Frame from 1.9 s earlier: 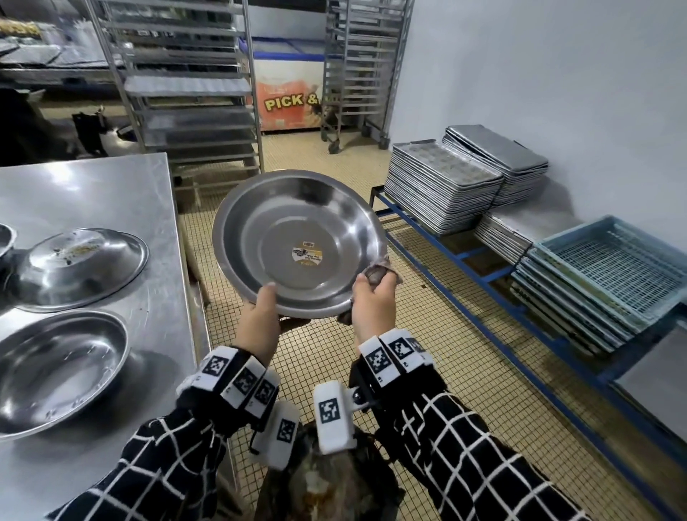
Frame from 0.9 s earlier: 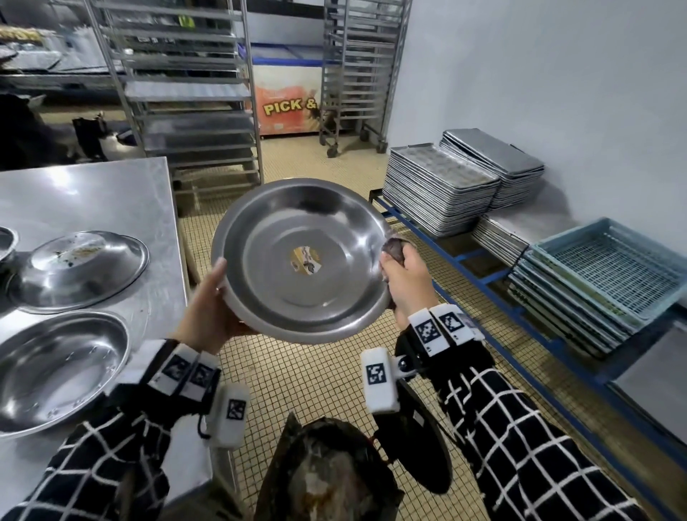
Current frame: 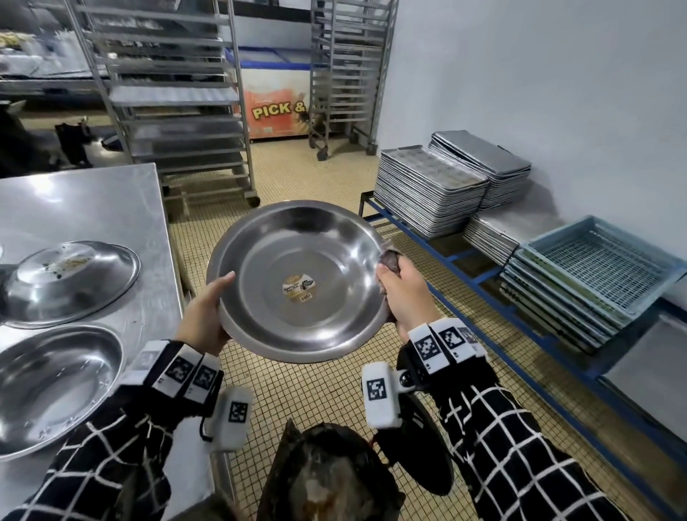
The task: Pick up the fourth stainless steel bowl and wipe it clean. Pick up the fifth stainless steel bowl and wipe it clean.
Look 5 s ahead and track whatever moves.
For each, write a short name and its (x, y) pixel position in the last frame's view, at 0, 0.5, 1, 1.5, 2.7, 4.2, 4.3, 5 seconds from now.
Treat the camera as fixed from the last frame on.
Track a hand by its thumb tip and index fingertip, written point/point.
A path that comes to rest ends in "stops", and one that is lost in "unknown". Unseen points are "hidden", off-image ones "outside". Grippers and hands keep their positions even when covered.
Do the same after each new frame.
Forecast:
large steel bowl with yellow sticker: (299, 280) (260, 282) (115, 374) outside outside outside stops
steel bowl with round brown sticker: (68, 281) (68, 281) (68, 281) (68, 281) (68, 281) (61, 281) (68, 283) (90, 285)
small gray-brown cloth: (390, 260) (340, 314) (248, 352) outside outside (104, 242) (108, 242) (135, 245)
left hand: (230, 270)/(251, 271) (220, 317)/(228, 316) outside outside outside (1, 293)/outside (8, 289)/outside (35, 282)/(41, 315)
right hand: (382, 266)/(378, 263) (324, 315)/(330, 310) (228, 361)/(229, 351) outside outside (97, 246)/(101, 259) (106, 246)/(113, 257) (135, 258)/(136, 255)

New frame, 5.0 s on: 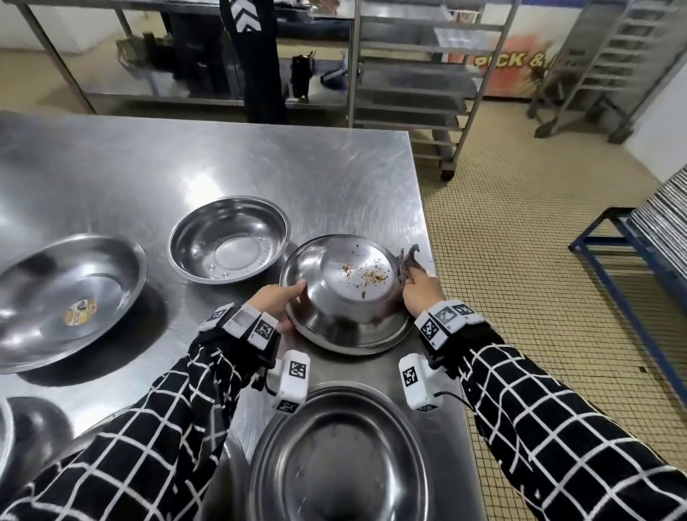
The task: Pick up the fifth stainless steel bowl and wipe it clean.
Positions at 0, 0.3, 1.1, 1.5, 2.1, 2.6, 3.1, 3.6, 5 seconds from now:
steel bowl with round brown sticker: (348, 292) (351, 302) (502, 462) outside outside outside outside outside outside
small gray-brown cloth: (407, 262) (412, 274) outside hidden outside outside outside outside outside
left hand: (318, 290)/(301, 310) (320, 281)/(306, 298) (404, 416)/(391, 448) outside outside outside outside (640, 520)/outside outside
right hand: (406, 282)/(400, 271) (414, 287)/(413, 275) outside unknown

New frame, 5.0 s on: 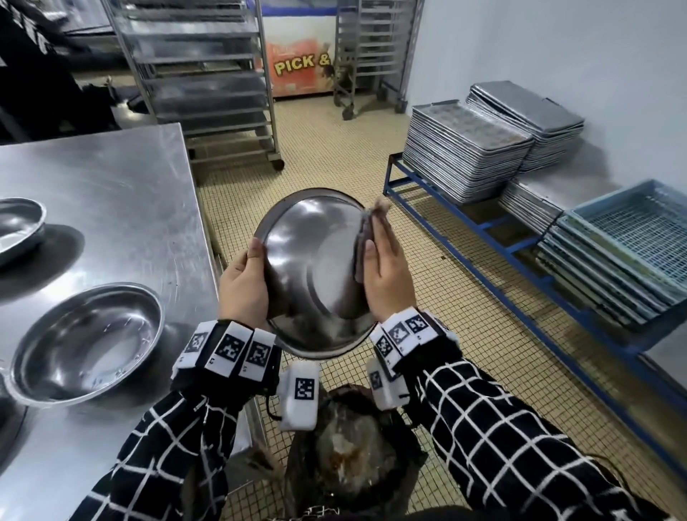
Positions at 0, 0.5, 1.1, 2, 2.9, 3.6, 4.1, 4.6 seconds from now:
steel bowl with round brown sticker: (317, 273) (318, 273) (304, 291) (312, 281) (342, 303) (340, 295) (339, 297) (354, 265)
small gray-brown cloth: (367, 236) (332, 216) (372, 256) (352, 230) (368, 254) (399, 262) (369, 234) (428, 277)
left hand: (257, 236)/(279, 250) (261, 237)/(279, 254) (273, 251)/(275, 269) (287, 241)/(290, 266) (320, 260)/(321, 265) (301, 242)/(305, 264) (316, 243)/(325, 263) (291, 220)/(306, 229)
right hand: (367, 241)/(376, 212) (319, 254)/(322, 217) (367, 259)/(364, 247) (344, 247)/(351, 223) (371, 247)/(371, 252) (395, 265)/(387, 265) (356, 260)/(356, 237) (436, 245)/(421, 251)

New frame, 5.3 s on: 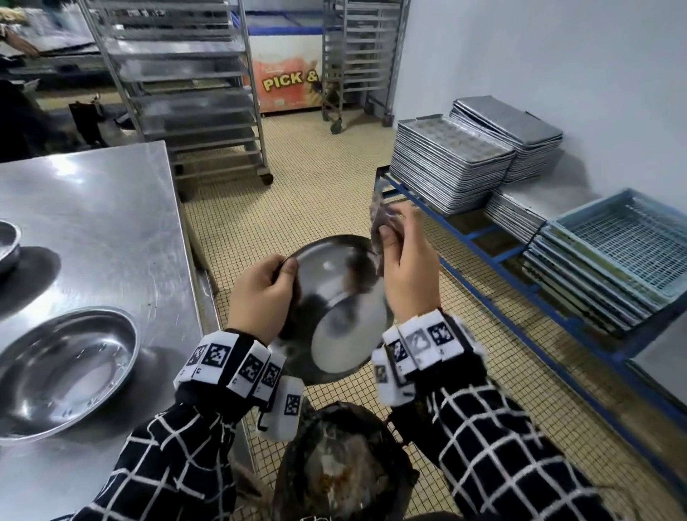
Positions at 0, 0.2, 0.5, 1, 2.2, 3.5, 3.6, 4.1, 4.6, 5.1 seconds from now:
steel bowl with round brown sticker: (330, 308) (333, 310) (322, 305) (315, 311) (326, 332) (312, 308) (314, 309) (338, 314) (318, 321) (307, 290)
small gray-brown cloth: (382, 223) (349, 246) (376, 267) (336, 249) (340, 258) (385, 291) (388, 296) (365, 251) (334, 236) (381, 281)
left hand: (294, 260)/(297, 283) (293, 259)/(297, 281) (278, 257)/(286, 278) (285, 261)/(289, 288) (292, 274)/(292, 298) (241, 259)/(260, 278) (241, 260)/(260, 277) (294, 272)/(299, 269) (279, 268)/(290, 285) (243, 258)/(262, 275)
right hand: (377, 233)/(384, 220) (333, 268)/(341, 250) (379, 262)/(376, 257) (324, 267)/(335, 241) (354, 254)/(351, 254) (379, 274)/(363, 290) (381, 272)/(363, 293) (369, 240)/(365, 247) (331, 261)/(330, 251) (390, 276)/(376, 280)

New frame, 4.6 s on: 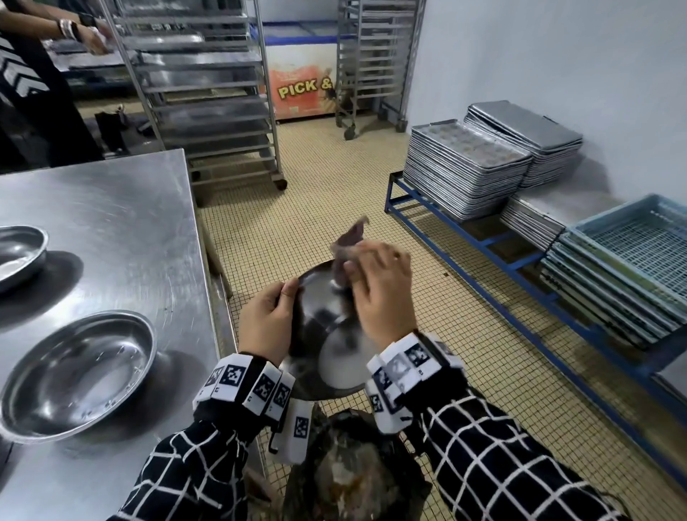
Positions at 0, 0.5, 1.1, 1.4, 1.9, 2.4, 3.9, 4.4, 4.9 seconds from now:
steel bowl with round brown sticker: (331, 330) (320, 298) (315, 307) (323, 299) (342, 337) (337, 326) (343, 296) (346, 286) (333, 245)
small gray-brown cloth: (348, 245) (395, 290) (380, 265) (397, 309) (374, 266) (336, 272) (412, 327) (416, 337) (380, 331)
left hand: (293, 276)/(304, 293) (257, 266)/(276, 283) (254, 263)/(265, 284) (245, 265)/(264, 272) (300, 286)/(312, 294) (293, 271)/(308, 291) (276, 267)/(299, 282) (288, 271)/(264, 262) (308, 290)/(297, 267)
right hand: (344, 270)/(344, 259) (404, 285)/(390, 289) (377, 264)/(376, 260) (396, 282)/(379, 292) (376, 264)/(376, 274) (317, 300)/(315, 271) (431, 293)/(404, 319) (405, 306)/(404, 306) (403, 279)/(392, 292)

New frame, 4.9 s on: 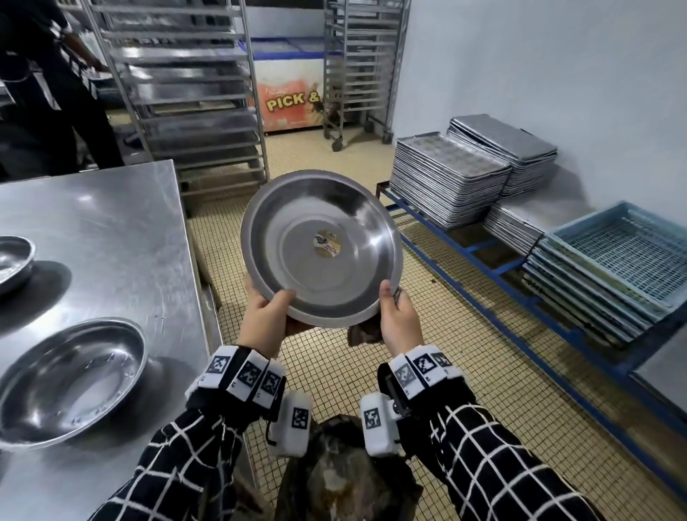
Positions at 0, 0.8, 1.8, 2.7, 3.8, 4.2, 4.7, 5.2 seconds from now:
steel bowl with round brown sticker: (321, 248) (335, 275) (314, 236) (306, 251) (313, 241) (280, 256) (295, 274) (280, 233)
small gray-brown cloth: (367, 330) (321, 273) (321, 317) (325, 291) (389, 279) (355, 288) (342, 297) (320, 294)
left hand: (297, 291)/(286, 270) (284, 283)/(291, 297) (273, 266)/(261, 259) (256, 267)/(252, 254) (299, 294)/(288, 280) (256, 290)/(256, 283) (250, 285)/(249, 272) (249, 275)/(232, 255)
right hand: (387, 279)/(378, 293) (328, 292)/(320, 281) (333, 324)/(318, 320) (305, 316)/(306, 291) (369, 282)/(380, 275) (335, 295)/(339, 282) (324, 322)/(323, 296) (308, 320)/(305, 293)

